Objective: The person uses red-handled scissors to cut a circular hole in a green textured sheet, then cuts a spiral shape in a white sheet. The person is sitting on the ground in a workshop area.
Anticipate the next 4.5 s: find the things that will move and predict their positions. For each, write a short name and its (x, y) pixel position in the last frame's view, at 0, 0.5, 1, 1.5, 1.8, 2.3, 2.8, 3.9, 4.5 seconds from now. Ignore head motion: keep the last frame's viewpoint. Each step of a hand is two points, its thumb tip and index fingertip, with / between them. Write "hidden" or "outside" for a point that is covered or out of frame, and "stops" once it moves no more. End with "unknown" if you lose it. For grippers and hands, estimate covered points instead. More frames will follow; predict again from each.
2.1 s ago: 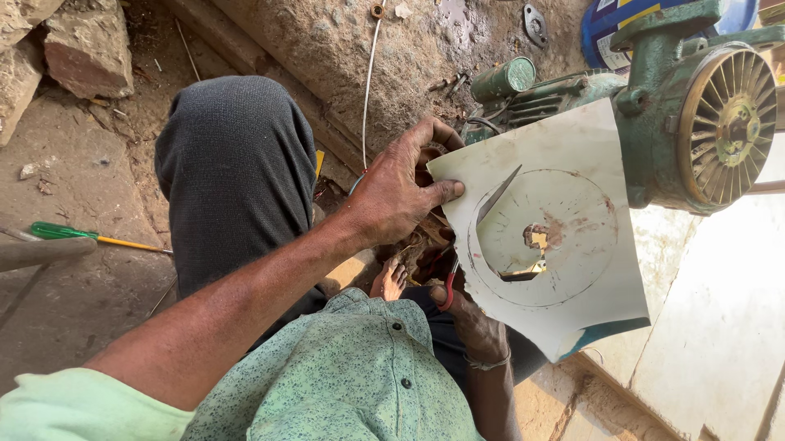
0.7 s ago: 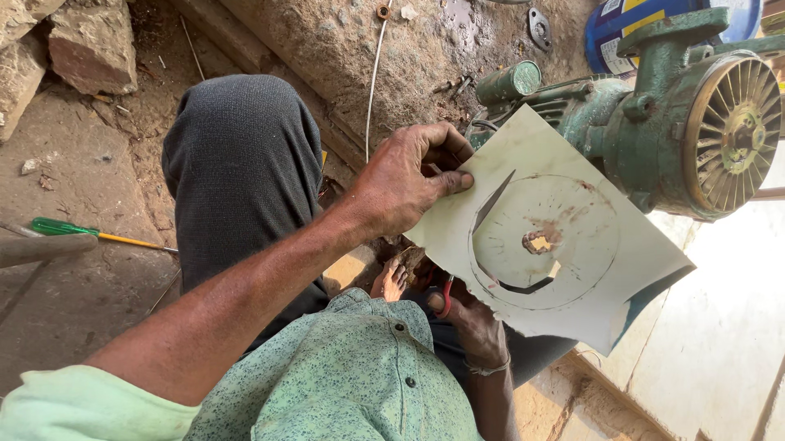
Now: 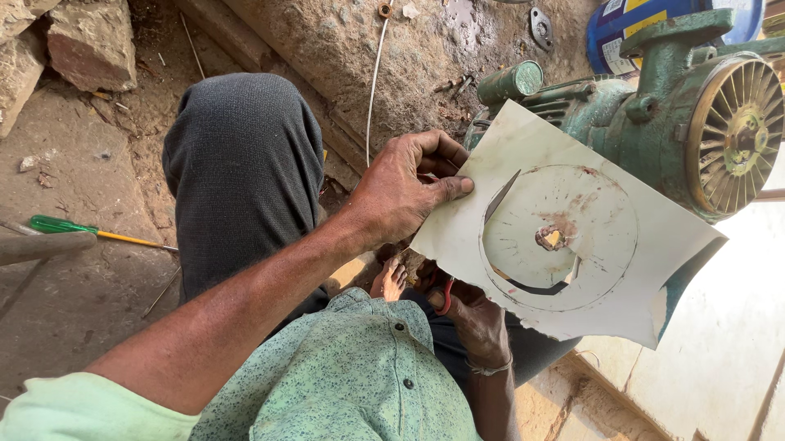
white sheet with green textured backing: (562, 233) (571, 238) (581, 235) (577, 230) (583, 228) (585, 228) (589, 230) (604, 231) (612, 228)
red-handled scissors: (476, 238) (484, 236) (487, 235) (481, 241) (478, 240) (485, 235) (489, 232) (500, 228) (504, 224)
left hand: (474, 187)/(467, 169) (474, 199)/(467, 184) (480, 206)/(471, 186) (486, 160)/(500, 135) (479, 167)/(485, 140) (474, 173)/(478, 146) (471, 180)/(476, 152) (472, 200)/(473, 170) (476, 212)/(470, 184)
right hand: (435, 293)/(440, 275) (441, 294)/(443, 276) (444, 289)/(451, 264) (436, 295)/(439, 271) (436, 290)/(433, 261) (452, 291)/(438, 260) (467, 298)/(447, 260) (475, 279)/(458, 236) (478, 277)/(467, 233)

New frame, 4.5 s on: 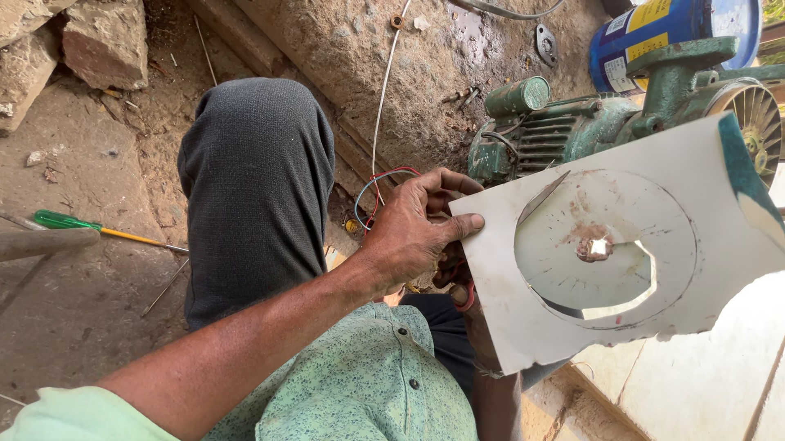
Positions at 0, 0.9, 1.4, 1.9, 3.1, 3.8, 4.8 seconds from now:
white sheet with green textured backing: (613, 243) (577, 237) (577, 241) (585, 242) (568, 228) (572, 225) (580, 223)
red-handled scissors: (508, 235) (488, 242) (487, 243) (492, 240) (476, 248) (483, 244) (488, 245)
left hand: (483, 223)/(477, 195) (490, 201)/(491, 190) (486, 209)/(489, 198) (489, 216)/(489, 205) (544, 151)/(549, 135) (538, 155)/(539, 140) (522, 161)/(523, 152)
right hand: (482, 285)/(471, 242) (449, 297)/(445, 251) (451, 296)/(452, 250) (461, 296)/(469, 251) (437, 306)/(447, 266) (438, 311)/(447, 255) (440, 306)/(456, 247)

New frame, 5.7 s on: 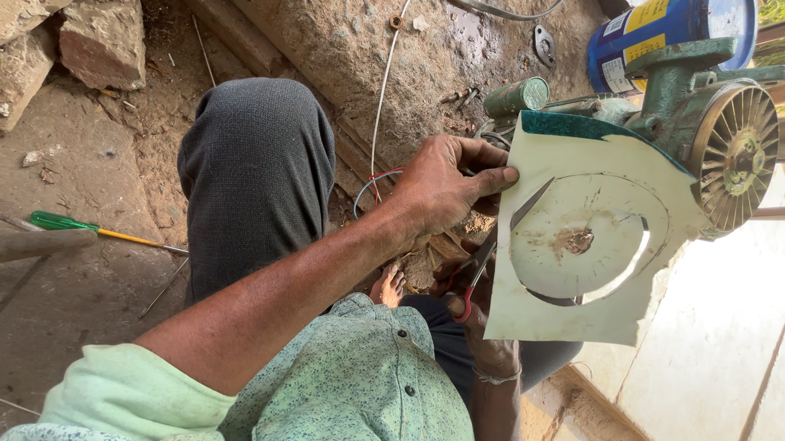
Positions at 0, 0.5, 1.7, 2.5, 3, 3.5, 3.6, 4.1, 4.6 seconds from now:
white sheet with green textured backing: (589, 230) (591, 236) (610, 242) (581, 237) (582, 245) (599, 240) (596, 248) (614, 253) (626, 259)
red-handled scissors: (499, 240) (503, 240) (520, 234) (503, 237) (500, 241) (500, 241) (503, 242) (512, 240) (516, 239)
left hand: (514, 176)/(513, 173) (511, 184)/(511, 182) (508, 202)/(507, 205) (526, 162)/(503, 113) (508, 193)/(517, 173) (508, 196)/(517, 172) (504, 204)/(507, 184) (508, 214)/(510, 196) (509, 225)/(511, 204)
right hand: (450, 303)/(465, 245) (454, 299)/(471, 240) (472, 292)/(478, 235) (456, 292)/(474, 237) (453, 301)/(468, 244) (451, 298)/(469, 244) (453, 300)/(471, 243) (457, 297)/(473, 251) (464, 294)/(475, 257)

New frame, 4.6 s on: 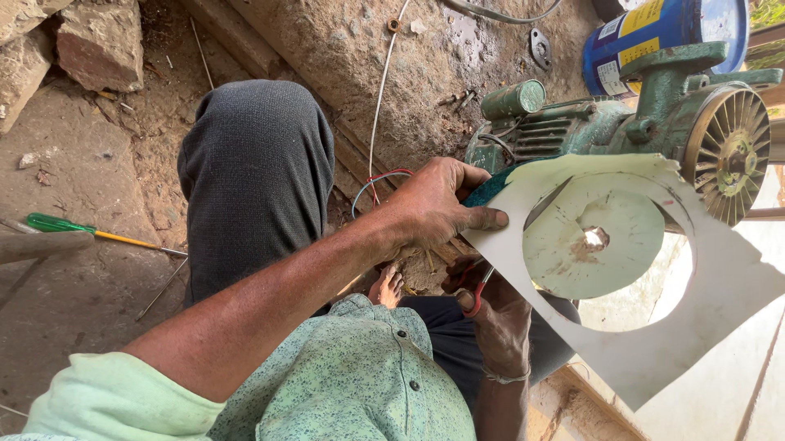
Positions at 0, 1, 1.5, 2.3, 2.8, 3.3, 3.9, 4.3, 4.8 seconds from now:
white sheet with green textured backing: (619, 260) (611, 251) (613, 255) (627, 262) (636, 270) (619, 260) (633, 251) stops
left hand: (505, 225)/(507, 205) (514, 186)/(521, 165) (512, 193)/(520, 170) (513, 212)/(509, 195) (514, 218)/(509, 201) (524, 196)/(503, 174) (521, 189)/(533, 173) (515, 196)/(528, 178) (515, 202)/(526, 186)
right hand: (461, 294)/(472, 257) (457, 297)/(464, 264) (460, 298)/(465, 269) (481, 296)/(486, 264) (491, 296)/(490, 272) (472, 292)/(475, 263) (463, 290)/(467, 260) (485, 285)/(474, 253) (484, 281)/(481, 246)

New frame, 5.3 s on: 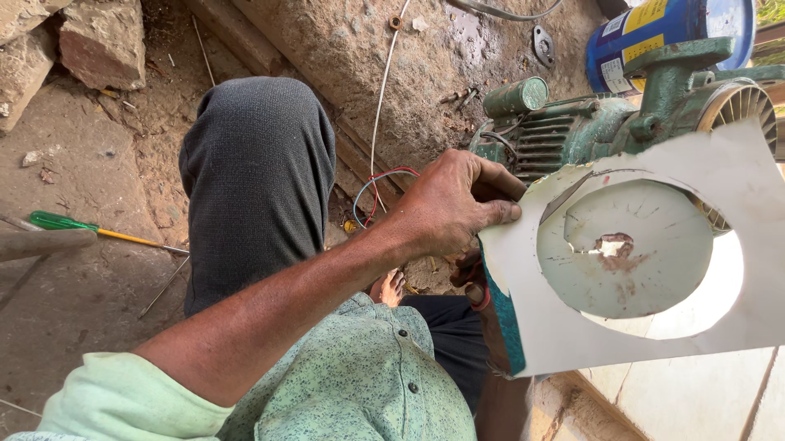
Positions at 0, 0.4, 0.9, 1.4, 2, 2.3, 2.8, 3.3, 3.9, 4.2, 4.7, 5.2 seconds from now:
white sheet with green textured backing: (640, 252) (653, 242) (630, 242) (633, 241) (634, 241) (620, 245) (635, 253) (640, 254) (595, 213) (619, 220) (625, 207) (618, 210)
red-handled scissors: (530, 233) (528, 231) hidden hidden hidden hidden hidden hidden (495, 235) stops
left hand: (513, 216)/(521, 198) (517, 220)/(520, 199) (527, 190)/(514, 169) (519, 192)/(521, 180) (521, 198)/(521, 185) (520, 203)/(521, 188) (518, 214)/(519, 201) (518, 216)/(515, 205) (576, 138)/(544, 140) (560, 147)/(561, 137) (552, 144)/(548, 138) (550, 154)/(547, 148)

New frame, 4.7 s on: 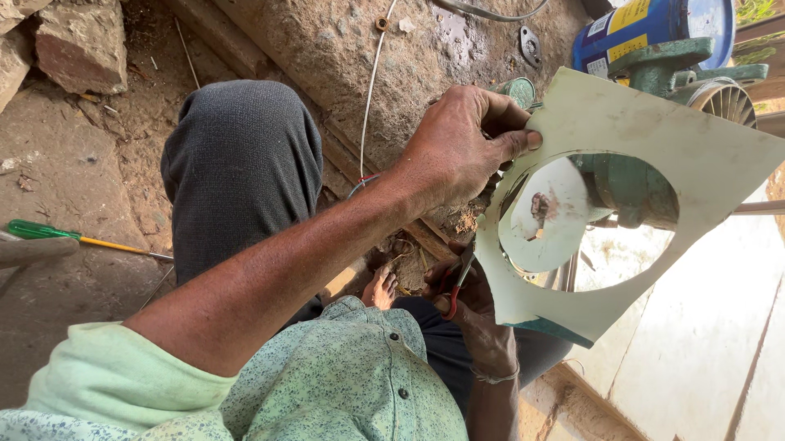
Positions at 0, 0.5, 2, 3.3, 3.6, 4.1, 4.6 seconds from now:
white sheet with green textured backing: (607, 206) (601, 209) (611, 209) (598, 194) (591, 184) (586, 202) (586, 201)
red-handled scissors: (486, 236) (486, 237) (502, 235) (504, 234) (505, 233) (513, 231) (519, 232)
left hand: (534, 144)/(531, 139) (533, 155)/(530, 148) (522, 180)/(515, 179) (519, 185)/(514, 184) (517, 186)/(511, 187) (513, 196)/(506, 198) (511, 207)/(507, 209)
right hand: (435, 302)/(452, 246) (441, 299)/(457, 242) (452, 295)/(471, 239) (452, 293)/(471, 240) (452, 290)/(471, 239) (458, 290)/(471, 246) (467, 292)/(479, 235)

